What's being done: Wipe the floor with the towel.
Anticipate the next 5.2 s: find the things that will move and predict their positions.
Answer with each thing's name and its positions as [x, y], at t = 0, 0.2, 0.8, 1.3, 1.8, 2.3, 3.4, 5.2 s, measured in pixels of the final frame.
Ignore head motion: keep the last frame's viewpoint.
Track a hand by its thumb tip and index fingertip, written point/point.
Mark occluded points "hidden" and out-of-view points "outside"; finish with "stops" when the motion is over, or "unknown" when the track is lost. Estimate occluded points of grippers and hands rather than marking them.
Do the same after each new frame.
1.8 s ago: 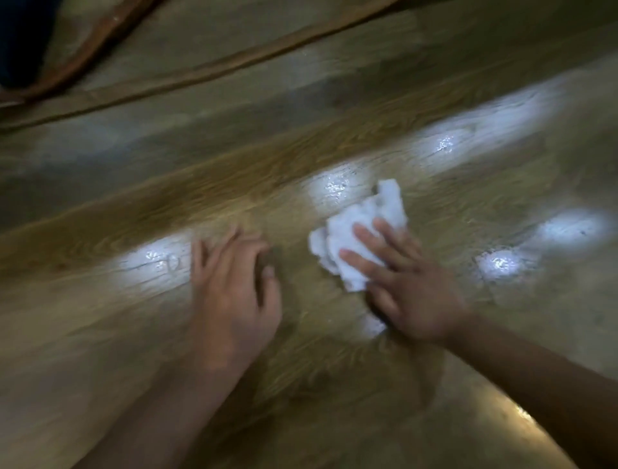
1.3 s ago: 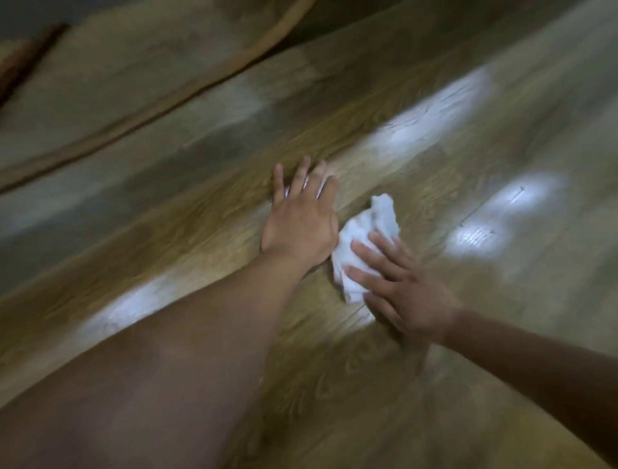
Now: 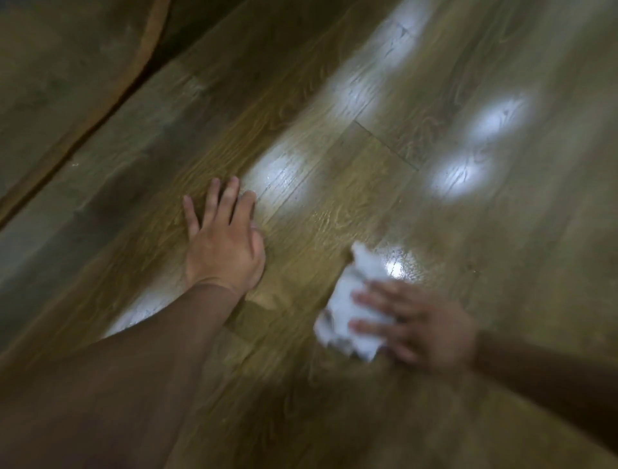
white towel: [355, 305] [435, 151] [390, 392] [463, 269] [566, 191] [538, 292] [543, 468] outside
left hand: [250, 223]/[247, 195] [252, 222]/[248, 193] [358, 250]/[354, 223] [419, 258]/[418, 223] [417, 257]/[415, 221] [418, 257]/[417, 223] [547, 366]/[551, 329] [550, 363]/[551, 328]
right hand: [378, 337]/[351, 315] [420, 174]/[420, 149] [411, 434]/[387, 402] [436, 337]/[431, 298] [543, 212]/[544, 186] [560, 312]/[542, 281] outside outside

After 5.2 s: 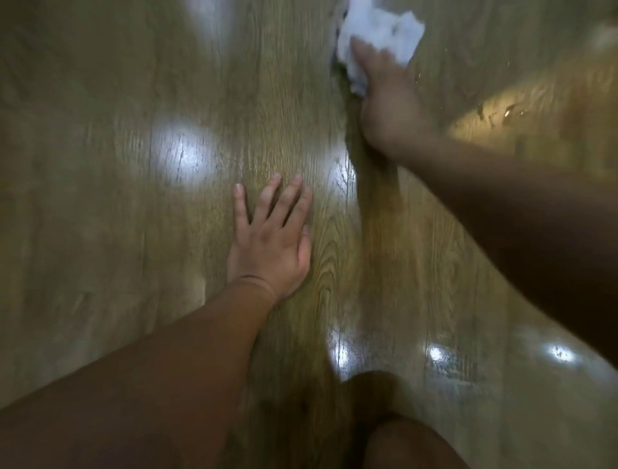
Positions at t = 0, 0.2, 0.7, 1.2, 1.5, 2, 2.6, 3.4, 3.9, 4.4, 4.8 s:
white towel: [377, 41] [343, 337] [349, 89] [350, 41] [348, 256] [390, 169] [393, 21] [446, 255] [452, 144] [512, 96] [499, 351]
left hand: [306, 227]/[303, 189] [304, 229]/[302, 189] [305, 227]/[303, 188] [303, 223]/[301, 186] [303, 225]/[301, 189] [352, 192]/[342, 154] [357, 186]/[348, 148] [400, 217]/[400, 178] stops
right hand: [375, 105]/[356, 51] [372, 362]/[336, 347] [359, 181]/[337, 147] outside [371, 315]/[344, 299] [402, 226]/[383, 195] [405, 25]/[391, 38] [434, 289]/[428, 252] [436, 209]/[432, 172] [486, 110]/[501, 76] [473, 380]/[481, 339]

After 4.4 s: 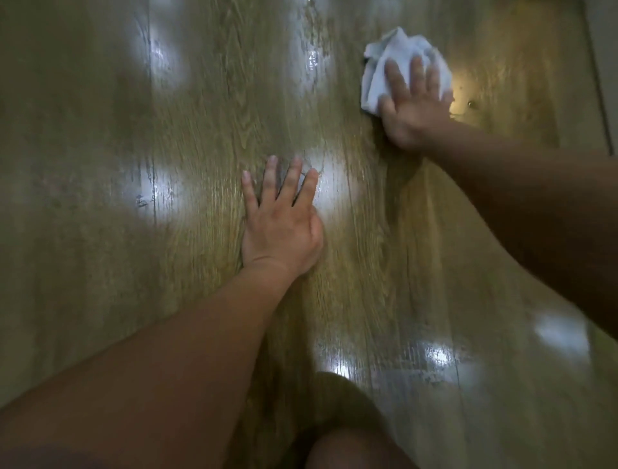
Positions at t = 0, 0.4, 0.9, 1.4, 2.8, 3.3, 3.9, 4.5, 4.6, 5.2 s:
white towel: [406, 75] [442, 329] [438, 149] [468, 163] [541, 138] [537, 121] [584, 341] [534, 323] [572, 293] [575, 219]
left hand: [314, 205]/[310, 166] [313, 206]/[308, 169] [315, 204]/[307, 165] [316, 210]/[306, 172] [426, 196]/[414, 156] [423, 197]/[411, 156] [426, 196]/[414, 156] [464, 216]/[453, 176] [531, 244]/[517, 200] [560, 244]/[574, 206]
right hand: [383, 91]/[393, 59] [420, 365]/[425, 320] [408, 163]/[422, 129] [443, 193]/[448, 161] [507, 152]/[527, 127] [516, 126]/[526, 96] [560, 350]/[559, 311] [532, 356]/[535, 310] [555, 325]/[559, 284] [565, 259]/[548, 212]

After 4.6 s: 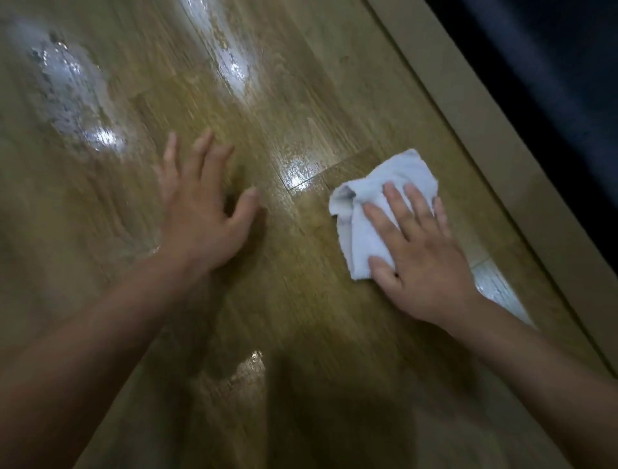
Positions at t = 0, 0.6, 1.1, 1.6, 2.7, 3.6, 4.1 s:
white towel: [383, 211] [334, 130] [336, 141] [342, 166] [193, 281] [369, 215] [148, 287]
left hand: [253, 190]/[233, 146] [332, 164]/[333, 114] [336, 178]/[333, 135] [343, 230]/[334, 177] [91, 250]/[77, 228] [126, 311]/[70, 255] [58, 361]/[72, 284]
right hand: [375, 256]/[371, 206] [334, 180]/[318, 134] [344, 199]/[329, 153] [371, 200]/[359, 189] [181, 336]/[164, 292] [354, 241]/[354, 201] [174, 299]/[160, 264]

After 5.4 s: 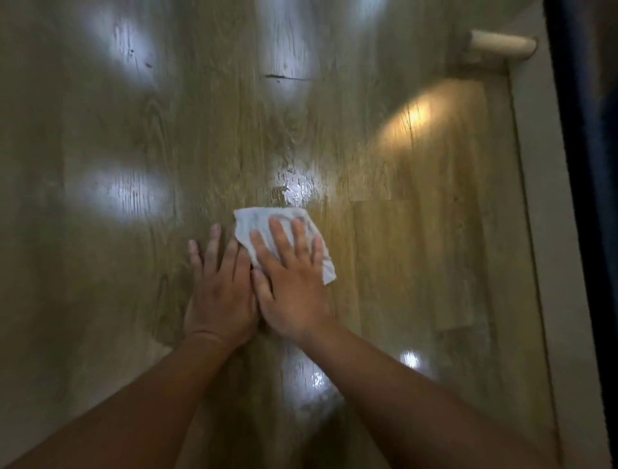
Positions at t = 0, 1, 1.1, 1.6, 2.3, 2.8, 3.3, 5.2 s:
white towel: [285, 244] [471, 170] [504, 176] [326, 178] [247, 164] [368, 130] [495, 143] [191, 38]
left hand: [252, 275]/[241, 246] [256, 274]/[243, 237] [256, 274]/[243, 237] [254, 276]/[242, 238] [255, 275]/[242, 240] [220, 150]/[211, 124] [213, 152]/[202, 121] [213, 151]/[197, 126]
right hand: [253, 275]/[250, 236] [456, 192]/[470, 176] [482, 178]/[496, 178] [327, 204]/[317, 172] [276, 183]/[257, 150] [340, 143]/[350, 119] [459, 127]/[467, 126] [183, 64]/[161, 35]

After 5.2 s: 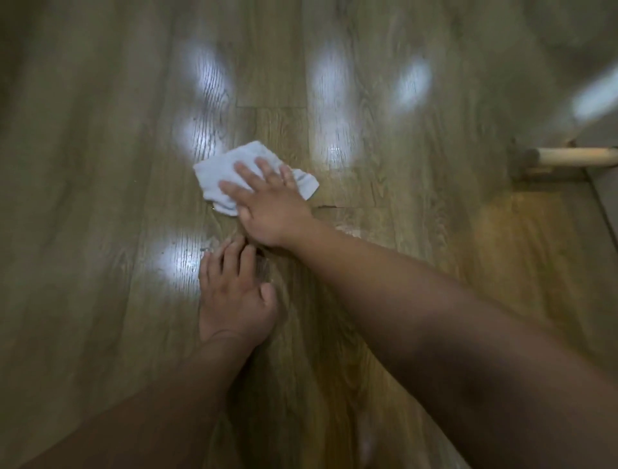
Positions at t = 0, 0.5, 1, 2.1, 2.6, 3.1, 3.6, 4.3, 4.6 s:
white towel: [251, 179] [271, 190] [293, 202] [210, 134] [175, 205] [183, 292] [160, 163] [159, 182] [154, 361]
left hand: [262, 286]/[249, 255] [259, 284]/[250, 254] [265, 287]/[253, 264] [151, 327]/[135, 276] [148, 326]/[134, 274] [150, 329]/[142, 285] [148, 325]/[139, 279] [148, 322]/[141, 283] [18, 331]/[16, 306]

